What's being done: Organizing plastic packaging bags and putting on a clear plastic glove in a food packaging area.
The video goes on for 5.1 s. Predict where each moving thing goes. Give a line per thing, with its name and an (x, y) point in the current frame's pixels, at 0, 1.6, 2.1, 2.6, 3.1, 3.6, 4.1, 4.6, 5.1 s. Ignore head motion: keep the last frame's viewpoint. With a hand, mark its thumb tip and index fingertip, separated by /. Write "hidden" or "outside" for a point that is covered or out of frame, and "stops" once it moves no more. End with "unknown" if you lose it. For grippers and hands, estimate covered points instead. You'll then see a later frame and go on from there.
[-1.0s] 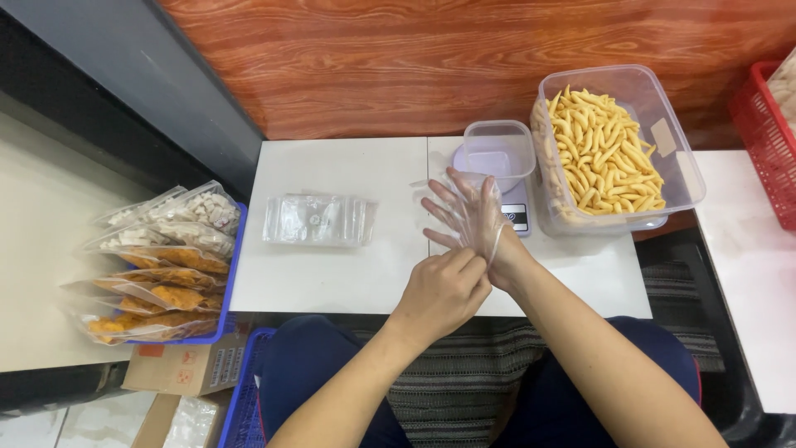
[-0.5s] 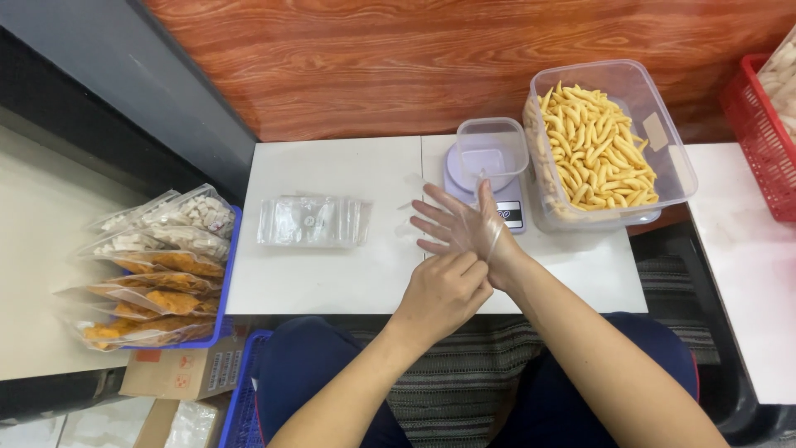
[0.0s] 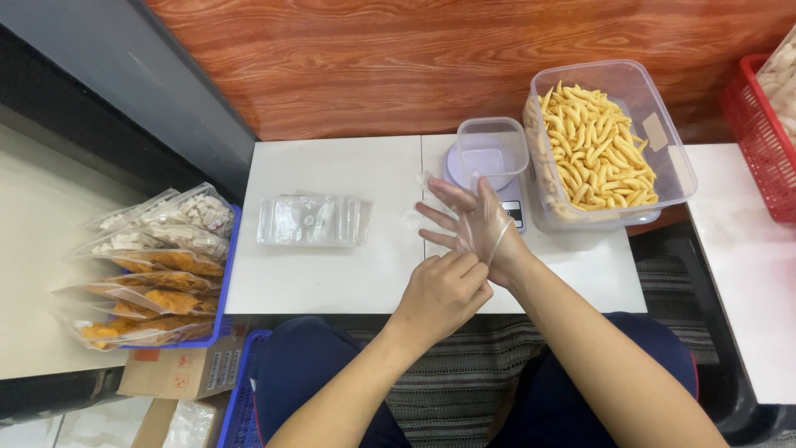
clear plastic glove: (473, 227) (469, 225) (477, 222) (481, 227) (485, 232) (501, 229) (497, 225) stops
left hand: (484, 272)/(478, 283) (488, 274)/(467, 276) (470, 263)/(461, 272) (485, 274)/(475, 284) (487, 282)/(462, 278) (487, 282)/(484, 280) (488, 284)/(485, 280) (482, 284)/(479, 278) (487, 289)/(486, 280)
right hand: (482, 174)/(430, 179) (434, 204)/(437, 171) (426, 244)/(431, 196) (439, 224)/(439, 210) (471, 197)/(466, 155) (509, 180)/(447, 172) (509, 179)/(449, 162) (506, 186)/(463, 161) (520, 172)/(487, 141)

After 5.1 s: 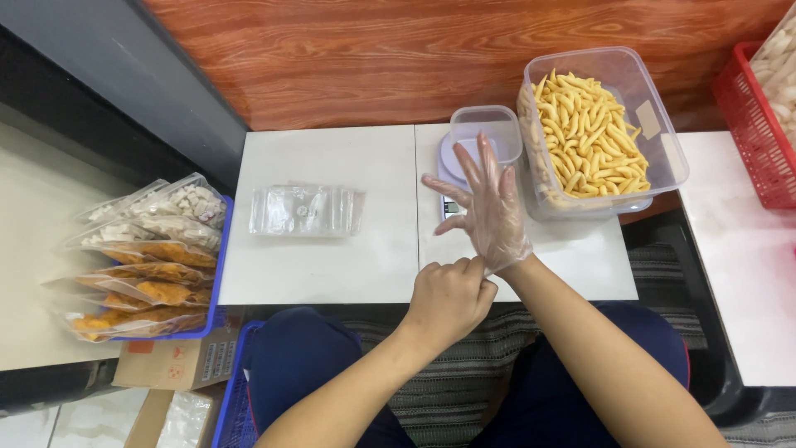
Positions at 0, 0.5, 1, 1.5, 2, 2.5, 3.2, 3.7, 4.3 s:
clear plastic glove: (493, 214) (516, 218) (516, 251) (490, 277) (462, 325) (433, 361) (520, 210) (517, 210) (532, 226)
left hand: (479, 281)/(478, 272) (484, 267)/(500, 263) (508, 257)/(522, 257) (497, 262)/(498, 273) (497, 279)/(480, 297) (495, 310)/(500, 291) (504, 308)/(477, 277) (494, 280)/(478, 292) (487, 358)/(458, 357)
right hand: (512, 163)/(479, 132) (555, 158)/(478, 134) (541, 196)/(467, 148) (504, 249)/(430, 248) (474, 269)/(380, 324) (426, 346)/(336, 312) (550, 167)/(519, 118) (491, 166)/(492, 129) (491, 176)/(481, 204)

